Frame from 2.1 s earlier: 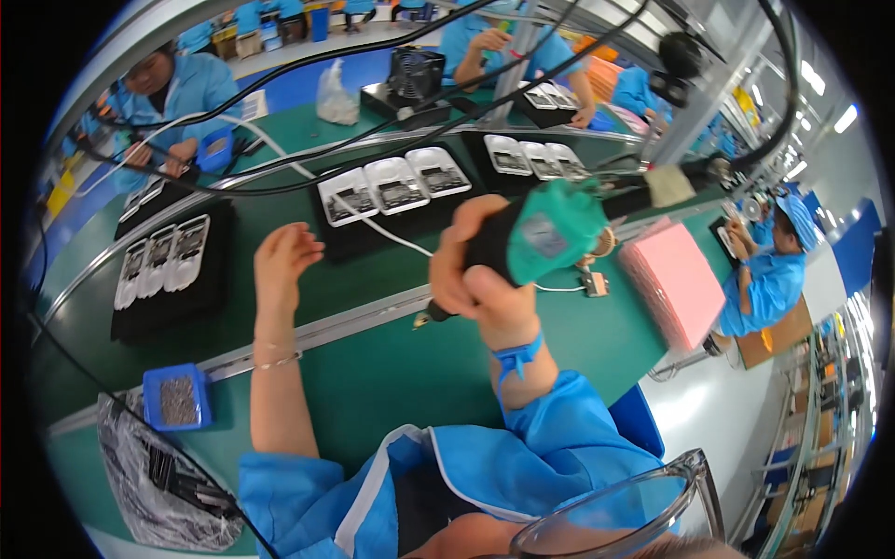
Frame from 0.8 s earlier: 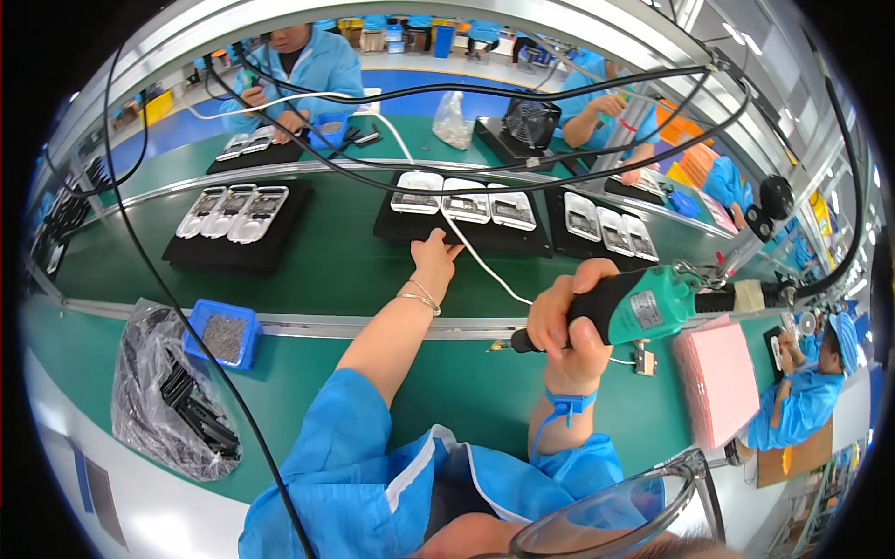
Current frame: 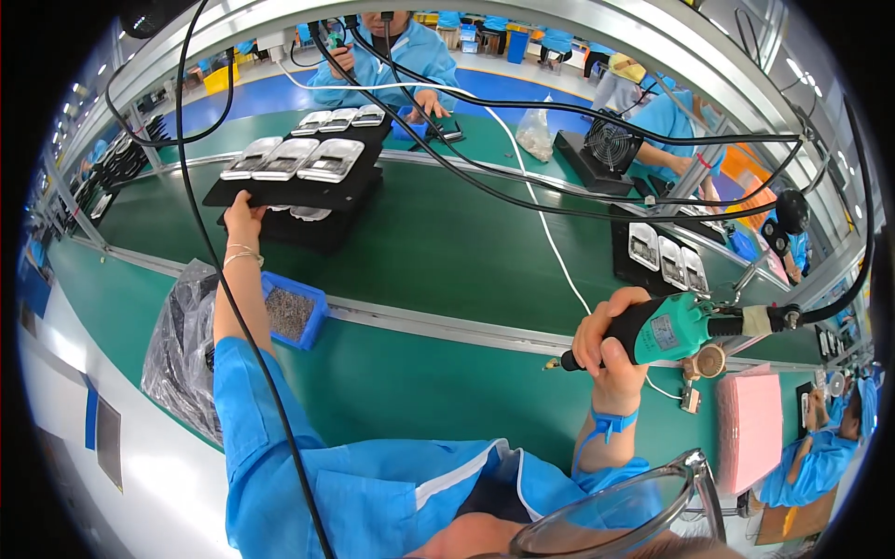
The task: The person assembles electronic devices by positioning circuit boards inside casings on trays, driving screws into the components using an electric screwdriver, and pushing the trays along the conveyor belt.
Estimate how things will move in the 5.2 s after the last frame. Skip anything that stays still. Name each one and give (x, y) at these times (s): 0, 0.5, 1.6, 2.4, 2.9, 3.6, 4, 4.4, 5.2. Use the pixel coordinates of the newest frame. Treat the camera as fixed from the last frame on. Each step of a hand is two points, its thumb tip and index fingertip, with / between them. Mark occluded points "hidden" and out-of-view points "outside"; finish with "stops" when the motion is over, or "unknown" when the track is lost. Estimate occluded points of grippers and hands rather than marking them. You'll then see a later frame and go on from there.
green and black electric screwdriver: (649, 333) (648, 336) (608, 342) (658, 336) (713, 354) (698, 353) (672, 351) (658, 370) (608, 362)
black tray with three white casings: (289, 166) (234, 186) (251, 180) stops
black tray with three white casings: (667, 260) (667, 260) (667, 260) (632, 258) (534, 248) (506, 270) (461, 360) (445, 356) (475, 399)
left hand: (247, 189)/(248, 190) (190, 227)/(184, 233) (584, 278)/(592, 257) (520, 246)/(519, 245) (458, 245)/(454, 243) (458, 344)/(460, 338) (332, 391)/(340, 368) (337, 383)/(330, 362) (343, 364)/(342, 355)
right hand: (601, 344)/(613, 307) (599, 354)/(605, 315) (566, 377)/(583, 330) (604, 354)/(614, 312) (665, 372)/(673, 320) (660, 363)/(661, 319) (614, 369)/(624, 318) (595, 388)/(607, 339) (543, 387)/(553, 342)

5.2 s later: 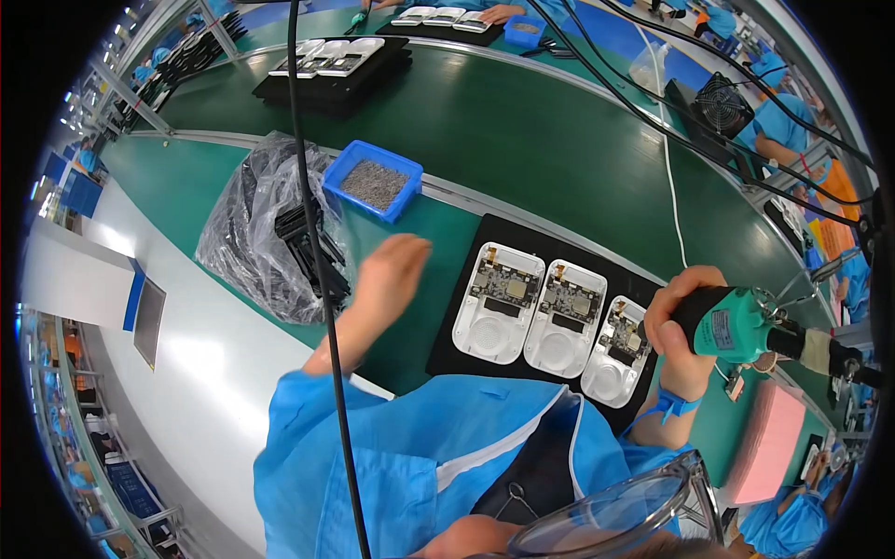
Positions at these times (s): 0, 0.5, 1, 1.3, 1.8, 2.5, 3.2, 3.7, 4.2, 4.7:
green and black electric screwdriver: (722, 324) (693, 297) (677, 272) (675, 267) (676, 263) (655, 214) (614, 204) (599, 199) (631, 210) (688, 244)
small black plastic strip: hidden hidden (395, 224) (490, 238) (483, 218) (523, 255) (528, 260) (527, 260) (527, 260) (537, 252)
left hand: (422, 256)/(423, 246) (333, 290)/(338, 279) (391, 238)/(401, 228) (500, 246)/(505, 235) (490, 228)/(493, 215) (522, 266)/(528, 254) (523, 270)/(531, 255) (524, 270)/(532, 258) (523, 271)/(532, 258) (532, 260)/(542, 249)
right hand: (657, 330)/(674, 286) (629, 313)/(643, 270) (618, 291)/(631, 278) (620, 285)/(632, 271) (620, 278)/(632, 255) (602, 218)/(614, 194) (562, 207)/(575, 185) (549, 207)/(563, 193) (582, 210)/(598, 192) (654, 233)/(668, 225)

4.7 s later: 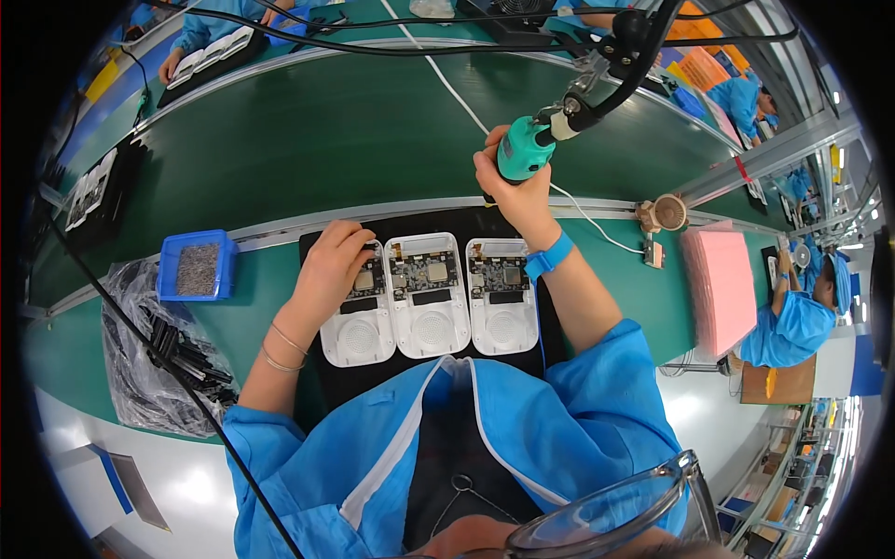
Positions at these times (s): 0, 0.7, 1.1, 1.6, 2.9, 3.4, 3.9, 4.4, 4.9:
green and black electric screwdriver: (522, 151) (580, 170) (594, 198) (562, 191) (559, 226) (624, 235) (624, 231) (623, 223) (606, 200)
small black plastic strip: hidden hidden hidden hidden hidden hidden (187, 325) (260, 306) (426, 268)
left hand: (368, 254)/(370, 238) (193, 265)/(189, 258) (207, 258)/(203, 256) (198, 229)/(198, 230) (347, 286)/(347, 271) (167, 328)/(155, 320) (195, 319)/(186, 314) (169, 324)/(157, 319) (360, 261)/(374, 235)
right hand: (477, 159)/(488, 143) (525, 161)/(542, 141) (528, 196)/(548, 166) (505, 204)/(517, 181) (512, 263)/(514, 232) (567, 255)/(565, 215) (581, 248)/(569, 211) (567, 246)/(563, 206) (550, 217)/(560, 189)

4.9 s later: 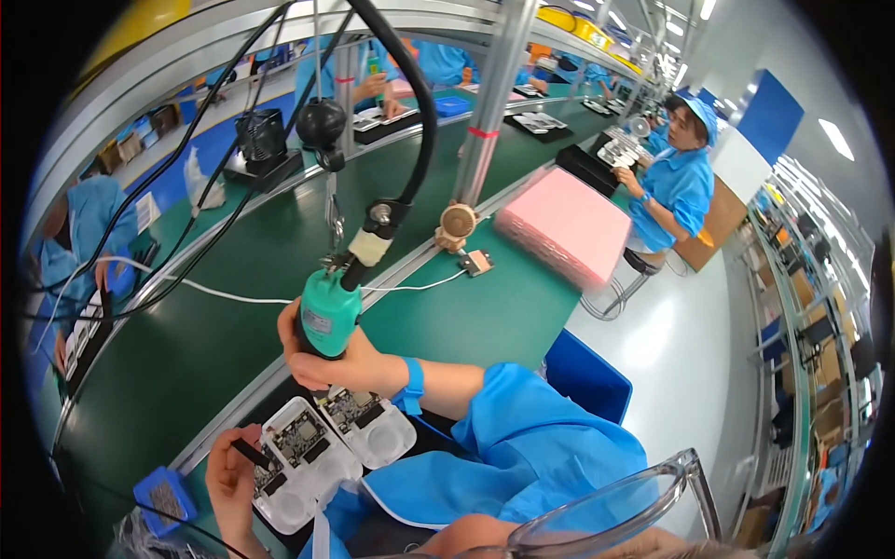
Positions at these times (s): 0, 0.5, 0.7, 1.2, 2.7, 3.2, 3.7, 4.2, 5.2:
green and black electric screwdriver: (329, 313) (312, 301) (342, 283) (305, 312) (244, 348) (282, 334) (359, 286) (358, 295) (363, 320)
small black plastic strip: (252, 453) (252, 446) (262, 434) (286, 406) (290, 404) (290, 401) (279, 417) stops
left hand: (244, 460)/(240, 436) (257, 448)/(256, 442) (277, 427)/(271, 409) (291, 412)/(286, 404) (297, 412)/(290, 391) (297, 415)/(293, 394) (187, 446)/(182, 441) (162, 480)/(164, 483) (346, 419)/(336, 417)
right hand: (291, 367)/(289, 337) (283, 348)/(283, 328) (295, 338)/(291, 306) (275, 353)/(273, 331) (236, 390)/(231, 363) (263, 371)/(257, 351) (314, 321)/(313, 294) (323, 324)/(322, 299) (340, 355)/(331, 324)

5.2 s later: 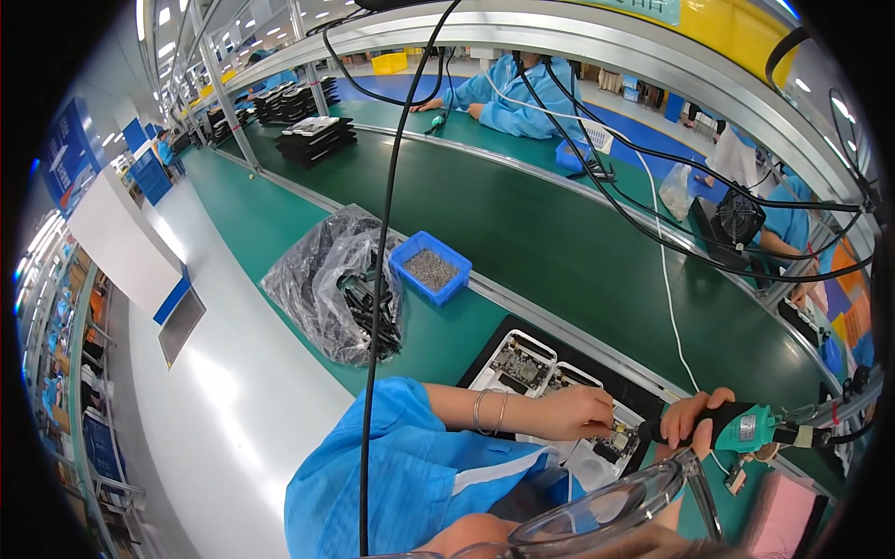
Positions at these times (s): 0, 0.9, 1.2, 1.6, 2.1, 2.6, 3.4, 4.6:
green and black electric screwdriver: (730, 428) (737, 433) (731, 428) (759, 447) (738, 420) (725, 409) (715, 395) (766, 401)
small black plastic strip: hidden hidden hidden (520, 316) (661, 420) (663, 421) (662, 419) (653, 409)
left hand: (603, 438)/(601, 428) (390, 291)/(390, 285) (365, 289)/(368, 272) (481, 333)/(494, 320) (625, 419)/(633, 413) (630, 425)/(641, 418) (629, 425)/(642, 416) (414, 260)/(414, 252)
right hand: (708, 425)/(710, 403) (710, 426)/(710, 408) (703, 420)/(708, 402) (732, 425)/(742, 413) (707, 406)/(720, 396) (695, 397)/(709, 387) (682, 387)/(694, 381) (743, 408)/(748, 365)

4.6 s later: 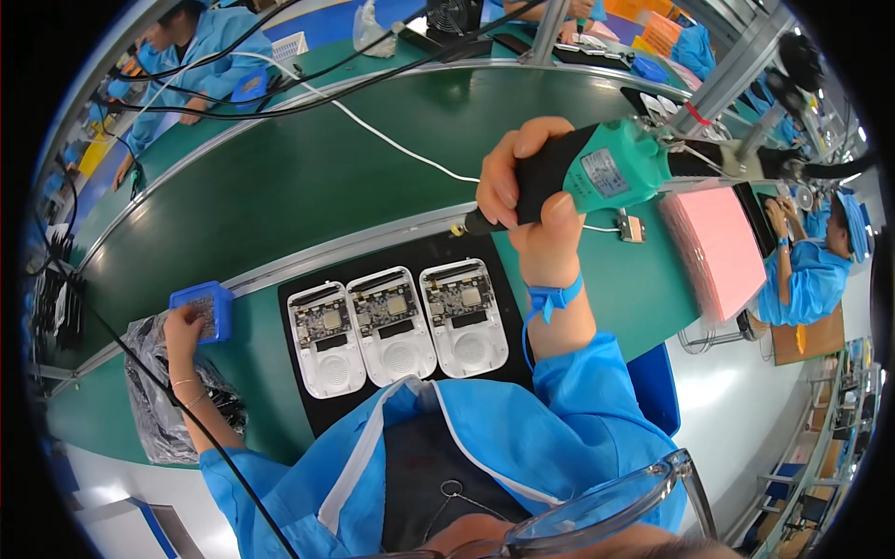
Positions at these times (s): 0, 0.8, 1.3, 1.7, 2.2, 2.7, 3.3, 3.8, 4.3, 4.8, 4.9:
green and black electric screwdriver: (585, 170) (525, 191) (533, 198) (527, 210) (516, 211) (440, 193) (425, 198) (411, 205) (484, 182) (466, 186) (464, 185)
left hand: (197, 318)/(191, 310) (306, 279)/(309, 274) (417, 300)/(413, 289) (418, 299)/(414, 292) (407, 297)/(402, 277) (465, 366)/(453, 306) unknown
right hand: (549, 207)/(520, 143) (476, 227)/(461, 180) (507, 239)/(467, 195) (493, 259)/(455, 205) (462, 257)/(440, 206) (397, 238)/(396, 201) (386, 242)/(386, 212) (377, 251)/(380, 220) (434, 218)/(433, 185) (423, 225)/(418, 194) (421, 224)/(416, 194)

